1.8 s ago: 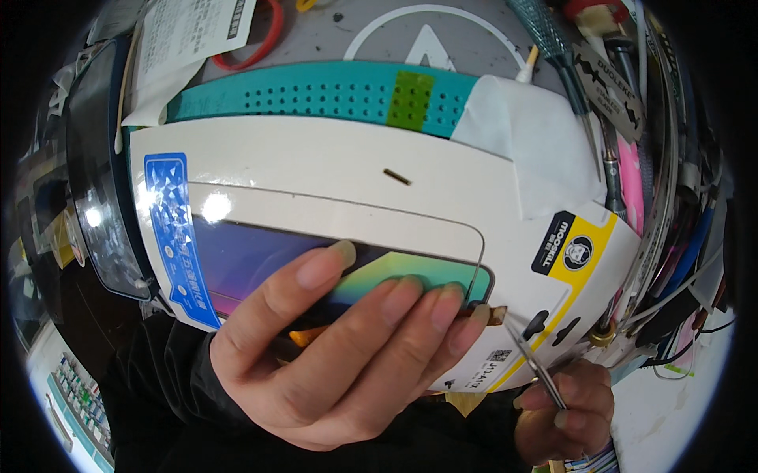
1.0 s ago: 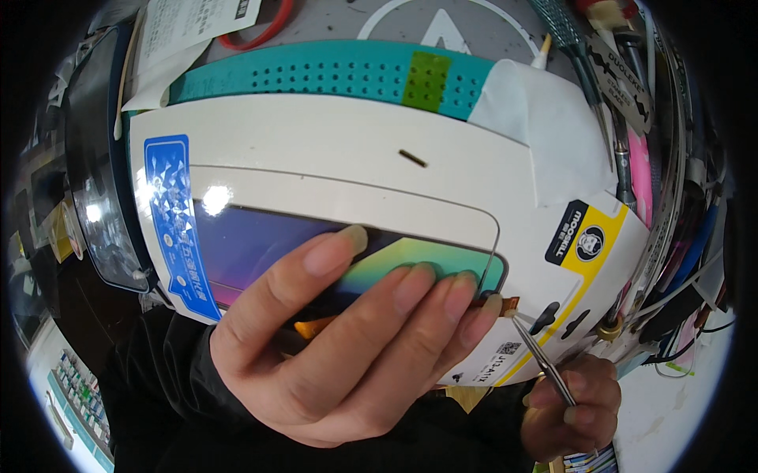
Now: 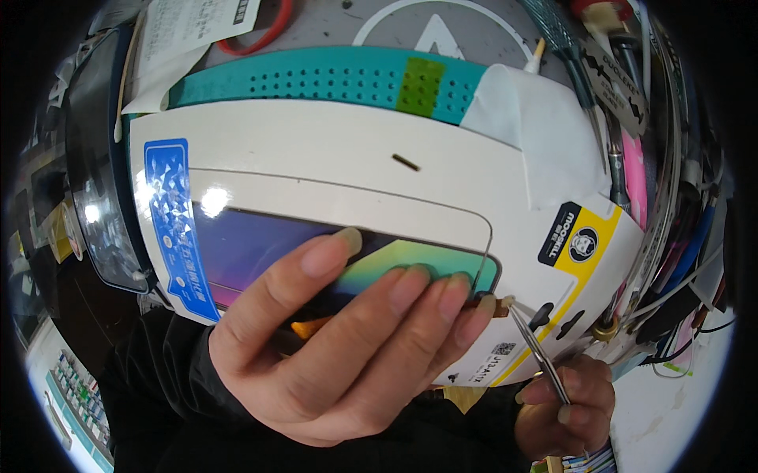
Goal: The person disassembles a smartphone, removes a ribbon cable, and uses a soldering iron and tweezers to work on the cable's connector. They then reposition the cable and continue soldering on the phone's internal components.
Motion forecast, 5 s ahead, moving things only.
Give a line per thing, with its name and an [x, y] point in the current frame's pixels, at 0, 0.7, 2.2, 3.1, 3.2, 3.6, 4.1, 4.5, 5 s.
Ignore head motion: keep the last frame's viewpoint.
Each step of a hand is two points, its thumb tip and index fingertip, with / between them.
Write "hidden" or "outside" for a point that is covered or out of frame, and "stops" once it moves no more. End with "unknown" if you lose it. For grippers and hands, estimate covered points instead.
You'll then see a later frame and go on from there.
orange ribbon cable: [501, 307] [502, 307] [431, 391] [317, 426] [320, 416] [329, 393] [342, 389] [393, 411] [451, 422]
metal tweezers: [550, 371] [570, 395] [591, 405] [661, 254] [590, 253] [511, 251] [501, 265] stops
small clear bottle with dark cap: hidden hidden hidden hidden hidden hidden hidden [724, 230] [528, 465]
left hand: [416, 319]/[463, 314] [420, 319]/[467, 317] [395, 348]/[476, 337] [300, 428]/[311, 418] [306, 419]/[318, 405] [319, 400]/[340, 389] [328, 397]/[355, 381] [374, 410]/[407, 394] [443, 431]/[468, 409]
right hand: [575, 446]/[564, 409] [577, 433]/[573, 417] [572, 436]/[577, 438] [618, 405]/[630, 406] [574, 383]/[573, 384] [458, 347]/[511, 288] [679, 213]/[705, 162] unknown

